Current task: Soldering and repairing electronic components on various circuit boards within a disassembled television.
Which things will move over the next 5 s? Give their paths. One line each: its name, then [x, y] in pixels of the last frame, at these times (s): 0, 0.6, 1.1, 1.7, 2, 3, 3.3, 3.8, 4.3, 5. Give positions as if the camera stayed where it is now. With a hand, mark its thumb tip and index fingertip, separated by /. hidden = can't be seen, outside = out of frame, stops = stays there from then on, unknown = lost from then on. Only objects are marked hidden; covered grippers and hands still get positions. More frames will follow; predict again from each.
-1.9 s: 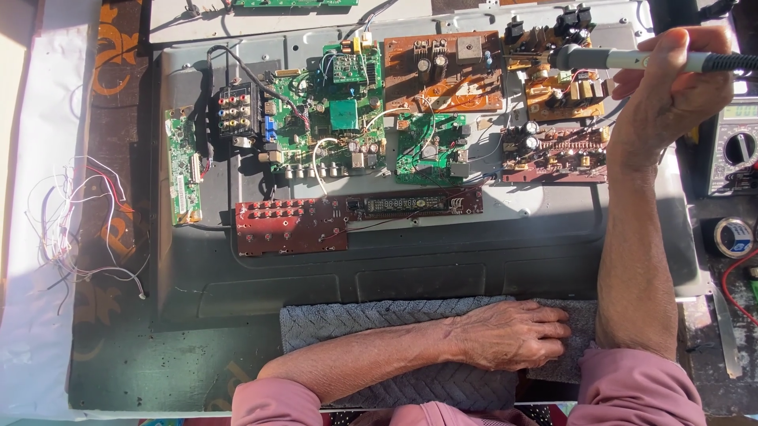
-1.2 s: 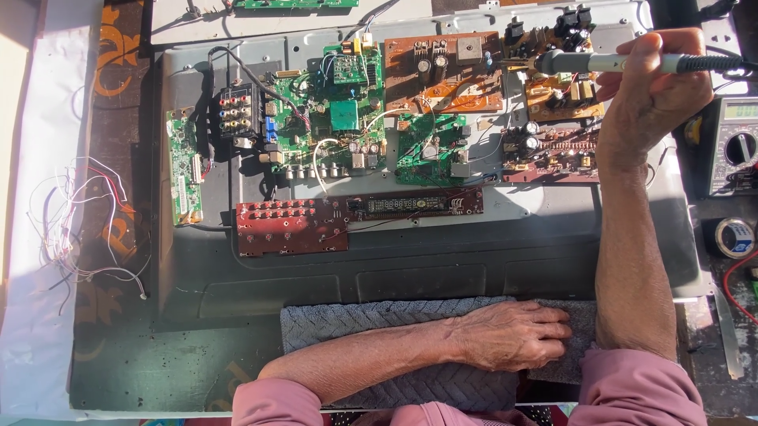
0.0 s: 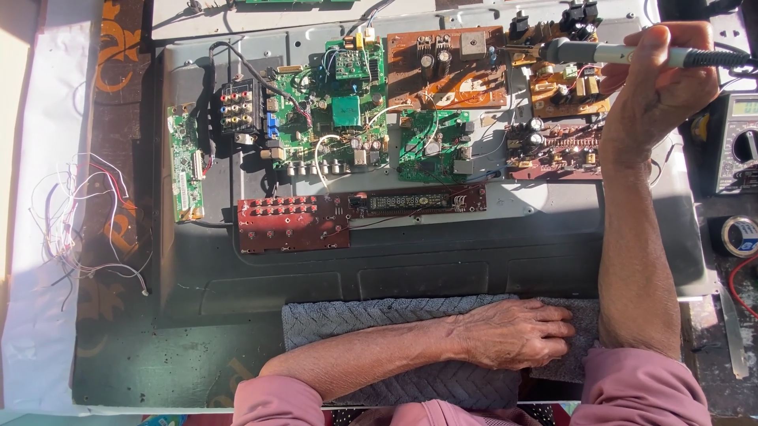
right hand: [658, 37]/[643, 43] [664, 35]/[649, 42] [662, 37]/[645, 42] [655, 37]/[633, 42] [649, 36]/[629, 42] [645, 40]/[630, 41] [664, 38]/[648, 40] [667, 30]/[654, 30] [670, 36]/[653, 33] [662, 38]/[653, 37]

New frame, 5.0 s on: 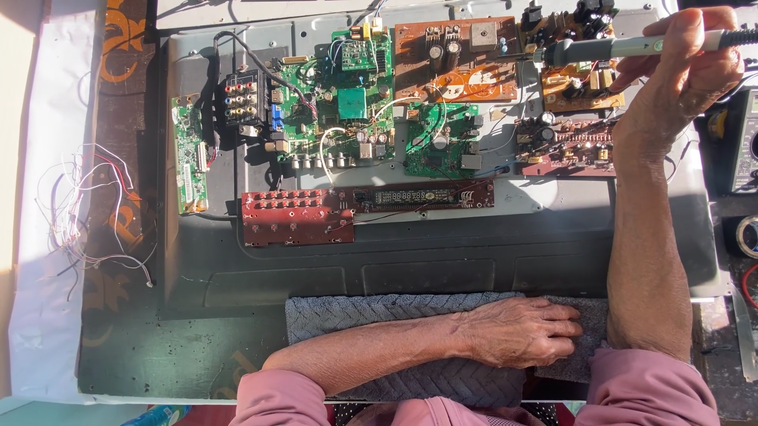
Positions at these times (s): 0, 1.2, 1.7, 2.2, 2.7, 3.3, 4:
gray and white soldering iron: [623, 47] [611, 38] [591, 41] [585, 41] stops
right hand: [685, 28]/[675, 28] [686, 27]/[661, 35] [657, 30]/[638, 32] [649, 28]/[630, 32] [644, 35]/[659, 37] [644, 28]/[650, 30] [638, 31]/[653, 40]

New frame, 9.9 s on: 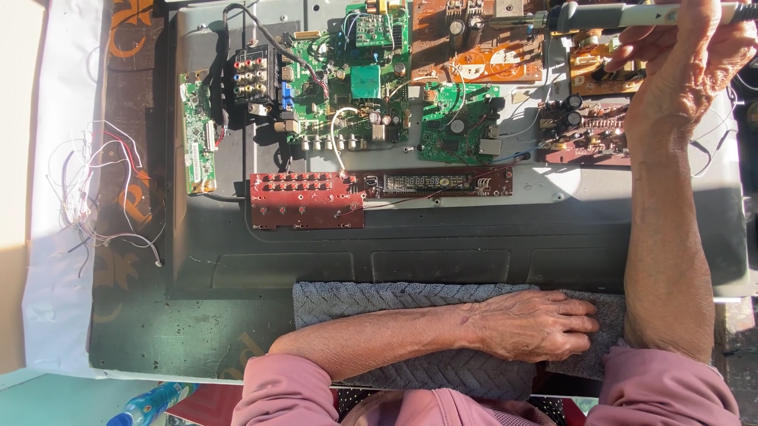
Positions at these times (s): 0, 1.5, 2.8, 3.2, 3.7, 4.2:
gray and white soldering iron: [623, 15] [618, 17] [608, 25] [605, 26] [602, 27] [598, 29]
right hand: [688, 4]/outside [684, 10]/outside [676, 21]/outside [672, 15]/outside [668, 6]/outside [676, 130]/outside

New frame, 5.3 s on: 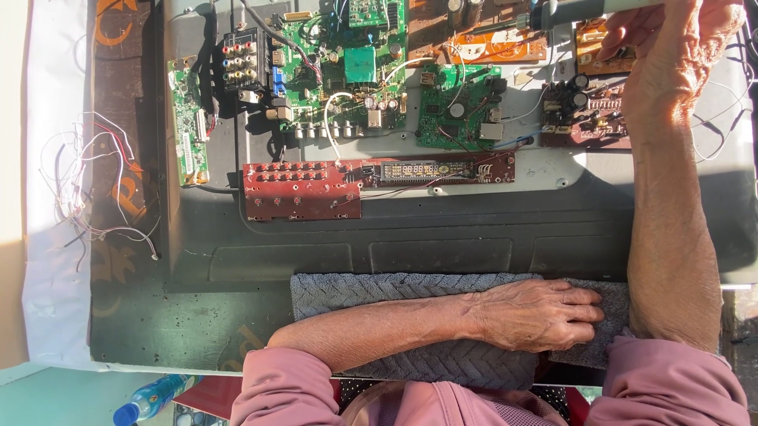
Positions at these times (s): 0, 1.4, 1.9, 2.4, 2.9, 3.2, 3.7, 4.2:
gray and white soldering iron: [605, 4] [601, 7] [599, 7] [600, 7] [599, 8] [599, 9] [590, 16] [606, 5]
right hand: outside/[633, 1] outside outside outside outside outside outside outside

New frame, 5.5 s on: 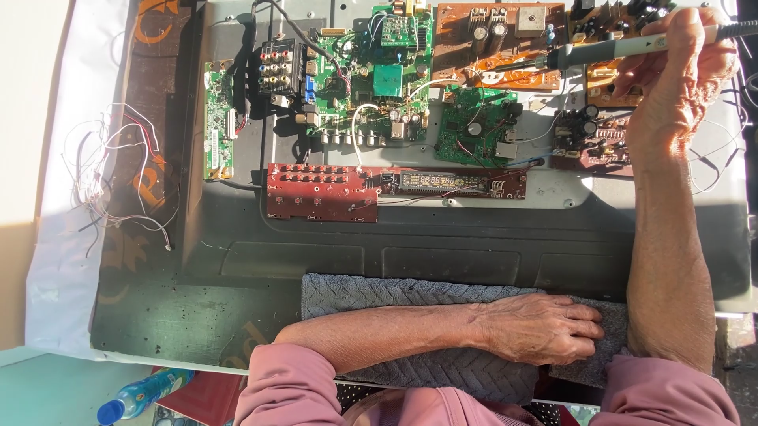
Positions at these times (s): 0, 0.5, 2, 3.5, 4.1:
gray and white soldering iron: [617, 49] [621, 46] [629, 42] [631, 32] [627, 27]
right hand: [684, 19]/[658, 39] [688, 21]/[663, 42] [702, 20]/[674, 36] [701, 18]/[689, 24] [685, 18]/[669, 19]

